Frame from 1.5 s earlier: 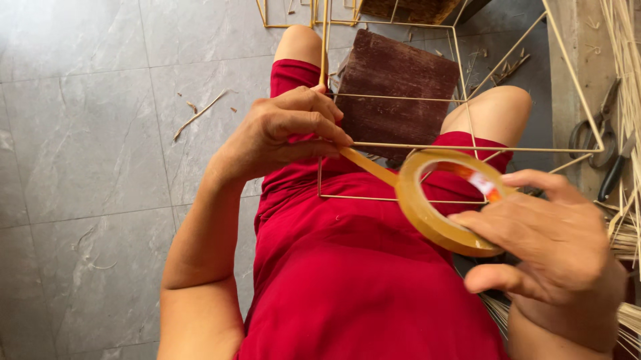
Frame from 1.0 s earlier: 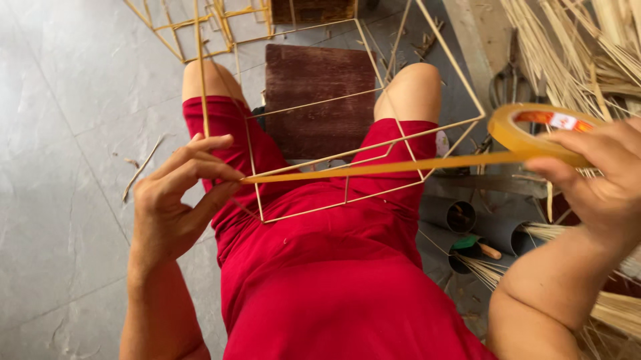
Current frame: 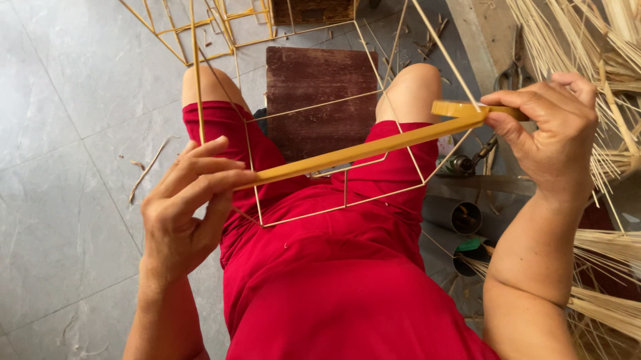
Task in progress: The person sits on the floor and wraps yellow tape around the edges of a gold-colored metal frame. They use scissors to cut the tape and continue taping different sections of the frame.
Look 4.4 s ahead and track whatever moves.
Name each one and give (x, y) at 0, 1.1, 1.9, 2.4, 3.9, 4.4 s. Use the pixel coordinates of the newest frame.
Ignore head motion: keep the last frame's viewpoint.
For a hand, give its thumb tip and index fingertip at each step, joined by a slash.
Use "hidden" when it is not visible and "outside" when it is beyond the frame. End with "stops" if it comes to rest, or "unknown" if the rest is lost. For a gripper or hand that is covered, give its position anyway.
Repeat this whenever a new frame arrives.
gold metal wire box frame: (325, 110) (325, 104) (328, 72) (310, 98) (325, 71) (323, 74)
roll of yellow tape: (479, 111) (410, 106) (429, 123) (442, 134) (241, 113) (415, 126)
left hand: (235, 178)/(246, 172) (330, 153)/(310, 164) (466, 105)/(457, 90) (437, 183)/(417, 180) (186, 90)/(185, 75) (185, 88)/(182, 83)
right hand: (482, 119)/(493, 107) (378, 141)/(370, 126) (465, 122)/(459, 111) (418, 112)/(431, 107) (251, 149)/(268, 123) (446, 175)/(436, 131)

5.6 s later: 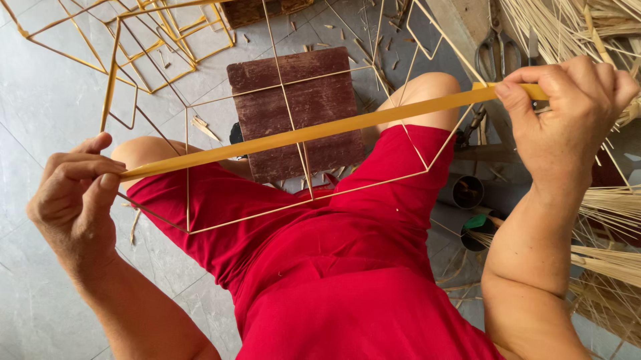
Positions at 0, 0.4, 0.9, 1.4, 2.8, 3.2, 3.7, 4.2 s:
gold metal wire box frame: (295, 105) (292, 104) (279, 103) (275, 102) (289, 96) (294, 118) (334, 148) (320, 179)
roll of yellow tape: (516, 92) (503, 87) (480, 91) (470, 94) (472, 98) (491, 102) (525, 222) (308, 229)
left hand: (113, 167)/(114, 168) (108, 170)/(111, 161) (167, 150)/(164, 153) (258, 136)/(237, 143) (461, 100)/(466, 70) (481, 115)/(474, 102) (482, 268)/(486, 254) (242, 261)/(237, 253)
right hand: (512, 106)/(517, 98) (498, 96)/(501, 89) (346, 117)/(342, 111) (281, 139)/(280, 127) (457, 104)/(457, 88) (474, 110)/(475, 93) (498, 169)/(506, 152) (303, 225)/(335, 217)

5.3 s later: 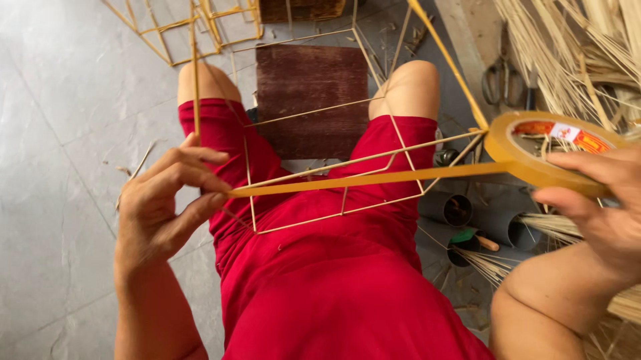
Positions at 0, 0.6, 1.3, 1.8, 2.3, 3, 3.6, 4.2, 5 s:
gold metal wire box frame: (325, 120) (326, 114) (319, 106) (324, 88) (324, 77) (323, 88) (327, 84) (328, 92) (347, 62)
roll of yellow tape: (556, 150) (520, 117) (402, 136) (448, 131) (499, 118) (468, 119) (451, 120) (460, 155) (348, 91)
left hand: (226, 196)/(219, 189) (210, 191)/(210, 193) (275, 176)/(264, 174) (326, 173)/(311, 166) (343, 167)/(356, 142) (300, 171)/(290, 168) (422, 152)/(434, 124) (477, 138)/(449, 138) (266, 107)/(283, 133)
right hand: (538, 192)/(564, 165) (491, 137)/(518, 118) (418, 145)/(413, 127) (352, 157)/(332, 139) (376, 154)/(378, 130) (378, 153)/(396, 140) (460, 126)/(458, 100) (438, 168)/(440, 153) (360, 107)/(370, 88)

